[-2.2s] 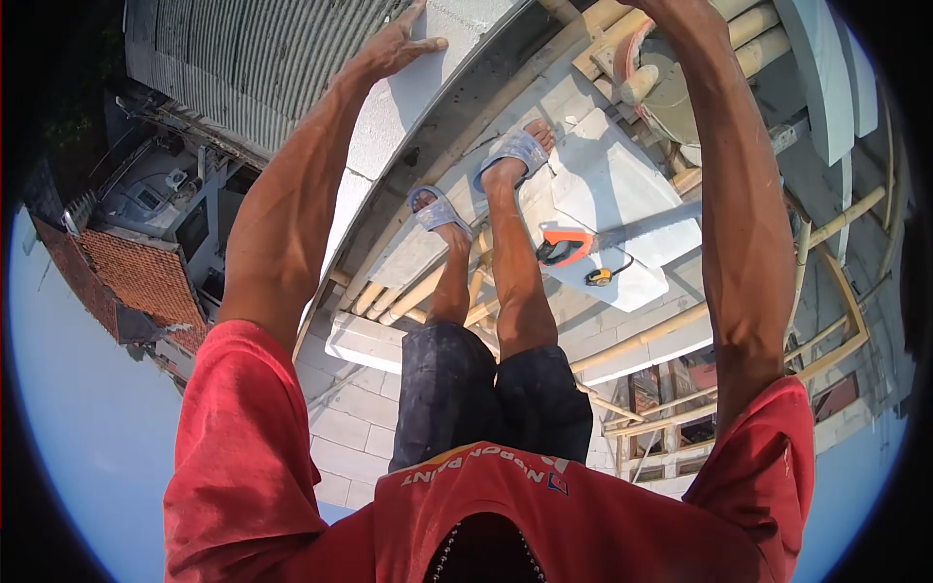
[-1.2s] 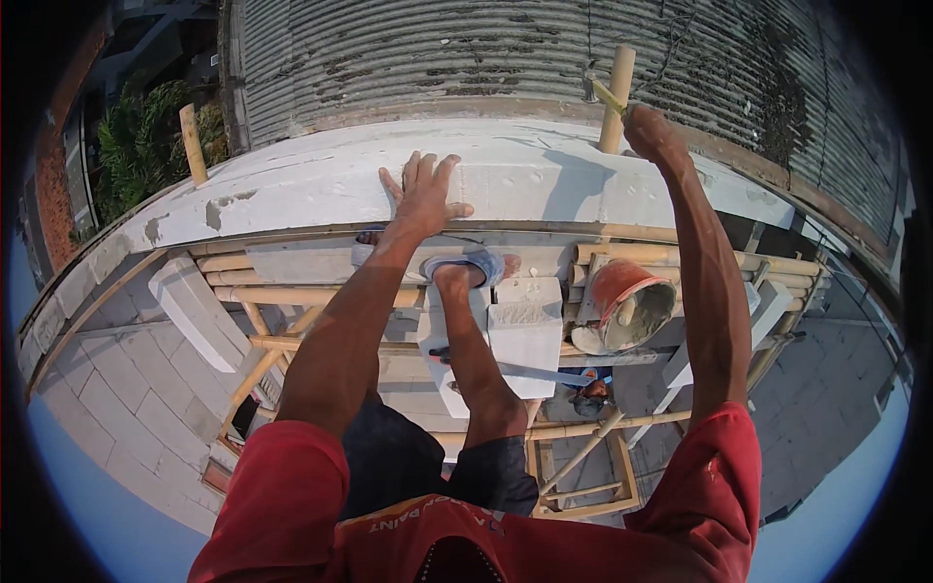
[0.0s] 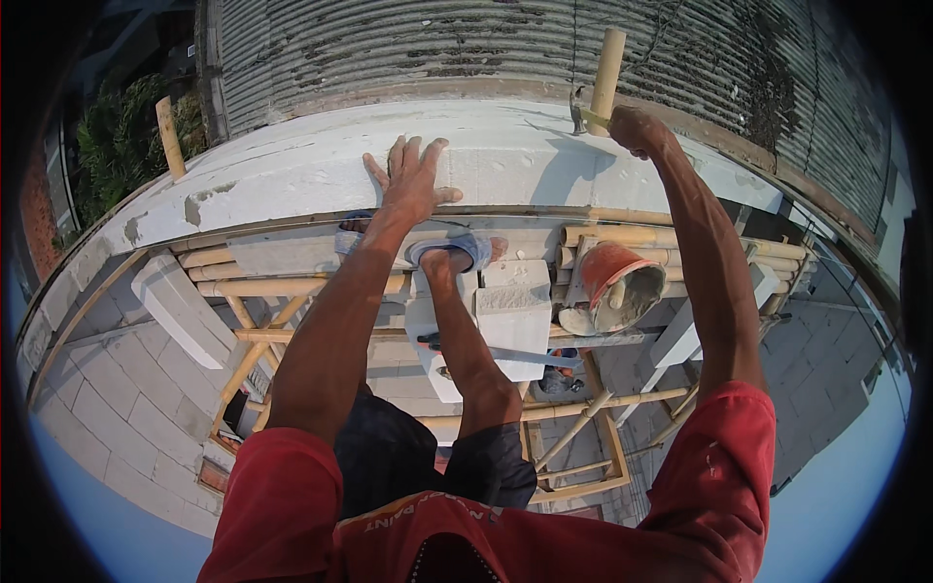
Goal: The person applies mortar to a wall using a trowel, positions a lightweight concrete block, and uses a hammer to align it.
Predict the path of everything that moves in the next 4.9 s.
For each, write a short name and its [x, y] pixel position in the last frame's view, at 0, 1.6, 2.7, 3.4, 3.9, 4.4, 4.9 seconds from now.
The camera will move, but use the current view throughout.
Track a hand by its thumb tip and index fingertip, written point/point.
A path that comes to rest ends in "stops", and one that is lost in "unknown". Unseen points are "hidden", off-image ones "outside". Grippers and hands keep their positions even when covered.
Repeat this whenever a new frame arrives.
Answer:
yellow-handled claw hammer: [590, 115] [590, 163] [519, 228] [497, 324] [498, 333] stops
wooden-handled trowel: [618, 294] [618, 294] [618, 294] [618, 294] [621, 299] [624, 303] [597, 307]
left hand: [457, 194]/[440, 144] [444, 179]/[427, 119] [571, 160]/[548, 91] [565, 162]/[533, 89] [568, 163]/[537, 86] [568, 162]/[533, 98] [573, 173]/[540, 115]
right hand: [618, 122]/[620, 131] [576, 210]/[582, 214] [479, 236]/[484, 232] [471, 325]/[472, 338] [536, 261]/[520, 254] [624, 302]/[617, 296] [566, 307]/[590, 314]

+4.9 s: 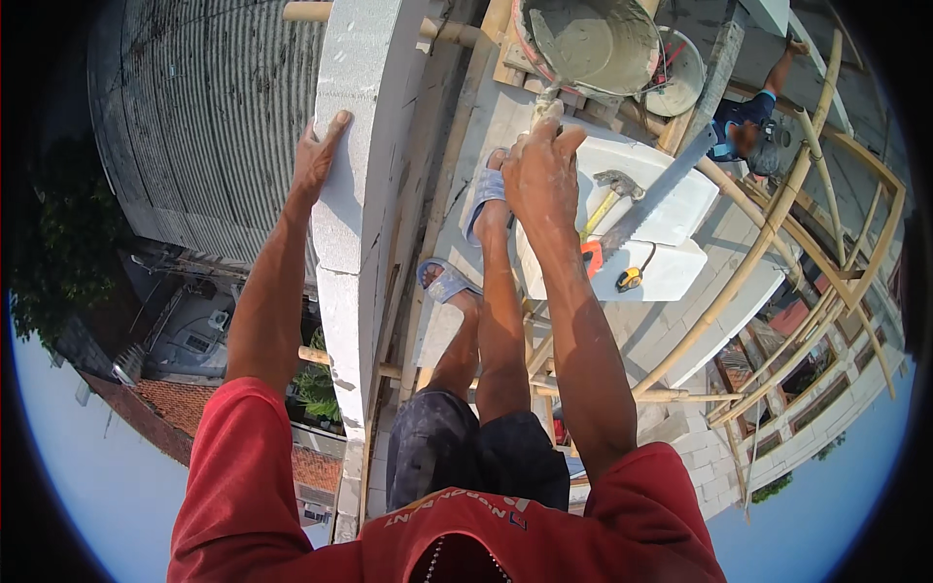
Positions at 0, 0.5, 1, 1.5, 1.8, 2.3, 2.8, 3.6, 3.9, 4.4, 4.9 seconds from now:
wooden-handled trowel: [547, 105] [458, 198] [385, 264] [406, 147] [416, 103] [473, 106] [346, 280] [299, 217] [317, 194] [351, 245] [386, 281]
left hand: [351, 115]/[327, 121] [347, 116]/[310, 120] [340, 113]/[302, 111] [344, 117]/[308, 117] [347, 116]/[316, 120] [351, 119]/[325, 115] [317, 255]/[309, 255] [359, 296]/[336, 291] [358, 293]/[334, 287] [360, 290]/[336, 285] [354, 296]/[332, 290]
right hand: [527, 153]/[564, 116] [447, 275]/[462, 261] [375, 269]/[372, 278] [395, 153]/[393, 162] [407, 108]/[407, 117] [485, 129]/[477, 123] [414, 322]/[392, 290] [338, 238]/[351, 213] [340, 189]/[355, 188] [381, 231]/[404, 246] [420, 300]/[440, 293]

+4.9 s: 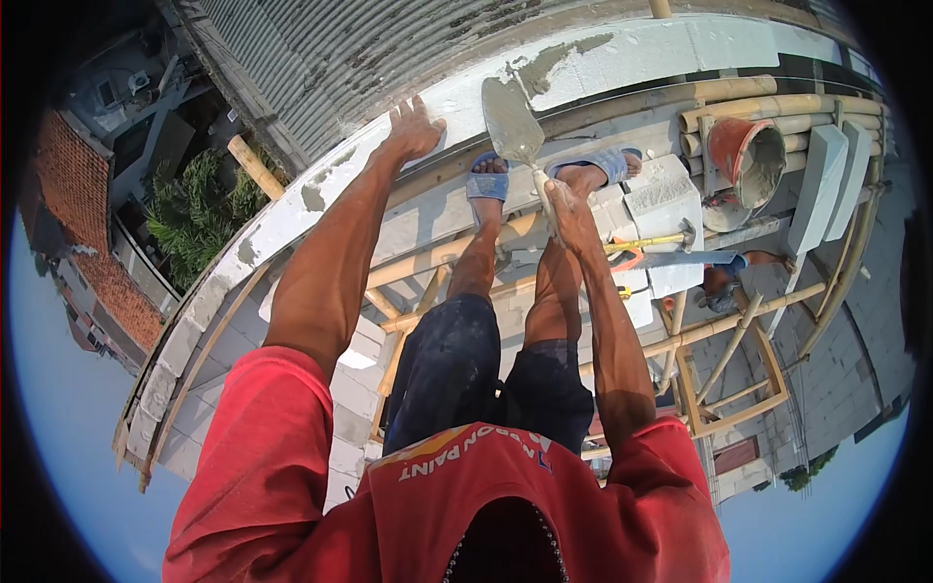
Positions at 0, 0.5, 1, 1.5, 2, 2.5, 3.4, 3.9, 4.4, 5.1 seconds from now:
yellow-handled claw hammer: [652, 242] [652, 242] [652, 242] [652, 242] [652, 242] [652, 242] [652, 242] [652, 242] [652, 242] [737, 262]
wooden-handled trowel: [522, 140] [533, 120] [612, 88] [649, 177] [497, 128] [575, 151] [593, 163] [678, 246] [739, 177] [739, 177]
left hand: [445, 120]/[411, 96] [436, 123]/[406, 97] [423, 115]/[398, 99] [542, 15]/outside [660, 52]/[641, 7] [636, 39]/outside [633, 15]/outside [614, 27]/outside [597, 30]/outside [619, 46]/[626, 3]
right hand: [553, 183]/[546, 192] [559, 168]/[546, 180] [634, 131]/[629, 134] [682, 189]/[657, 177] [495, 141]/[478, 148] [570, 191]/[551, 180] [573, 206]/[587, 202] [660, 278]/[648, 266] [725, 239]/[712, 242] [716, 278]/[702, 276]

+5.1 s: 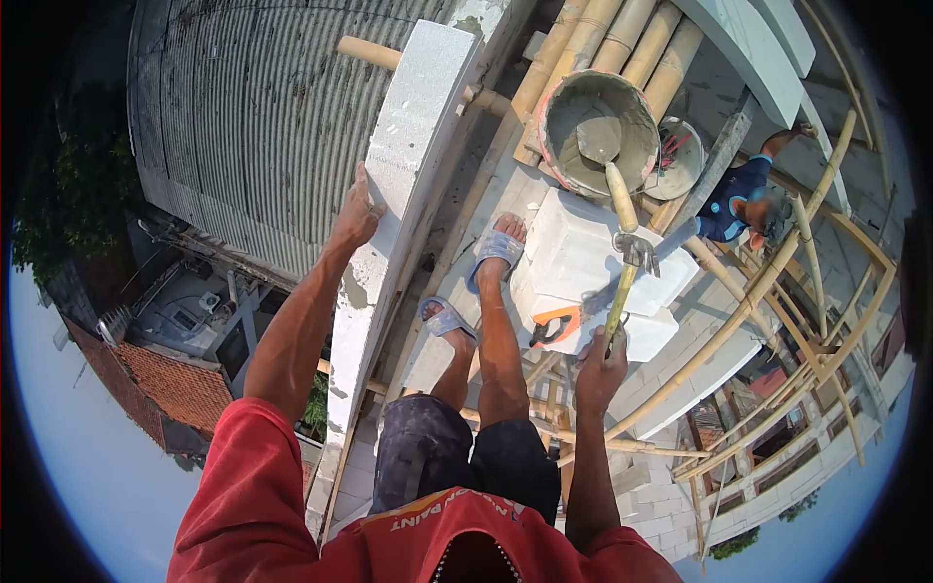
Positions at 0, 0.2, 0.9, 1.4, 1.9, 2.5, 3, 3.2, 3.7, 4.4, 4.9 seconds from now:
yellow-handled claw hammer: [624, 289] [640, 114] [578, 26] [587, 42] [596, 51] [597, 77] [662, 307] [602, 301] [576, 271] [578, 286] [567, 293]
left hand: [385, 203]/[361, 163] [380, 205]/[357, 165] [389, 207]/[364, 167] [386, 207]/[361, 169] [383, 209]/[359, 169] [386, 204]/[362, 164] [387, 200]/[360, 159] [381, 198]/[352, 156] [386, 197]/[349, 152] [384, 191]/[350, 144] [384, 193]/[356, 154]
right hand: [606, 323]/[606, 320] [649, 155]/[641, 173] [568, 1]/[568, 14] [553, 6]/[553, 20] [543, 7]/[544, 22] [559, 5]/[558, 20] [623, 333]/[622, 327] [575, 327]/[583, 326] [547, 291]/[558, 299] [578, 289]/[603, 297] [619, 200]/[646, 205]

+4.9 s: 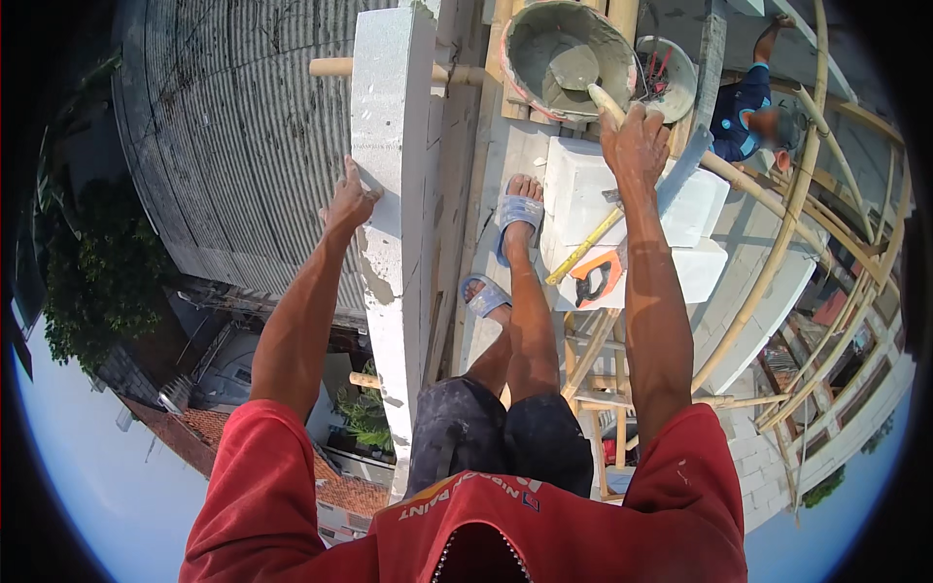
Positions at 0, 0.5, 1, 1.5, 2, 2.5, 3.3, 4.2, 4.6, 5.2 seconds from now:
wooden-handled trowel: [588, 82] [591, 67] [599, 61] [599, 61] [599, 61] [599, 61] [599, 61] outside outside outside
orange mortar bucket: [569, 61] [569, 61] [569, 61] [573, 64] [577, 14] outside outside stops
left hand: [378, 186]/[341, 159] [388, 97]/[342, 118] [402, 94]/[357, 111] [397, 100]/[354, 118] [394, 97]/[349, 117] unknown
right hand: [605, 116]/[636, 114] [622, 108]/[633, 92] [628, 105]/[649, 114] [648, 93]/[644, 102] outside outside outside outside outside outside

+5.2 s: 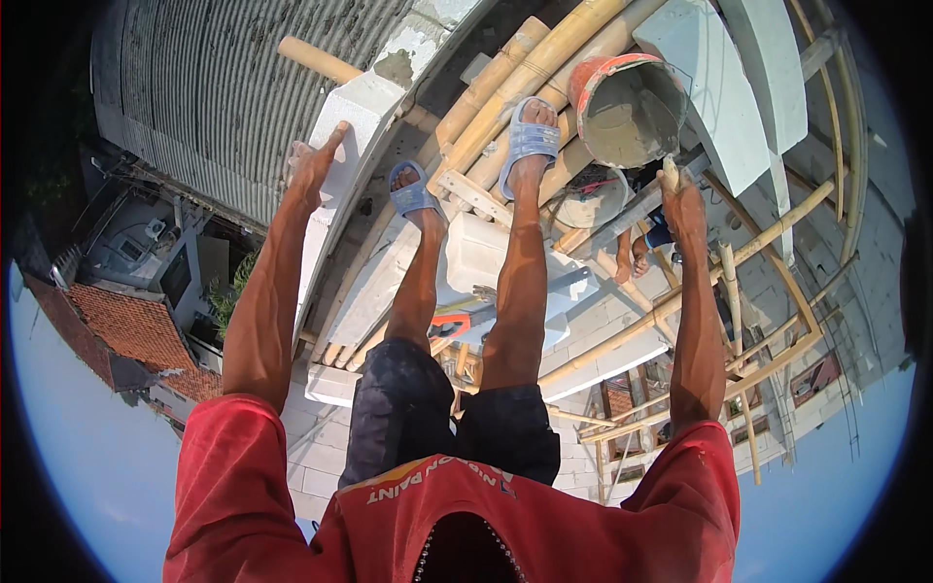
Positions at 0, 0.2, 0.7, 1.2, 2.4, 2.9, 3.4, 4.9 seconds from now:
wooden-handled trowel: [665, 143] [622, 125] [636, 160] [538, 128] [435, 48] [450, 53] [445, 74] [622, 153]
left hand: [343, 133]/[295, 147] [349, 126]/[302, 145] [351, 124]/[297, 139] [354, 123]/[307, 140] [360, 124]/[307, 138] [358, 126]/[304, 137] [361, 123]/[306, 134] [350, 126]/[298, 137]
right hand: [656, 168]/[668, 170] [616, 145]/[629, 153] [641, 203]/[620, 208] [573, 191]/[558, 194] [494, 90]/[482, 60] [516, 95]/[496, 64] [427, 129]/[422, 131] [630, 201]/[617, 202]

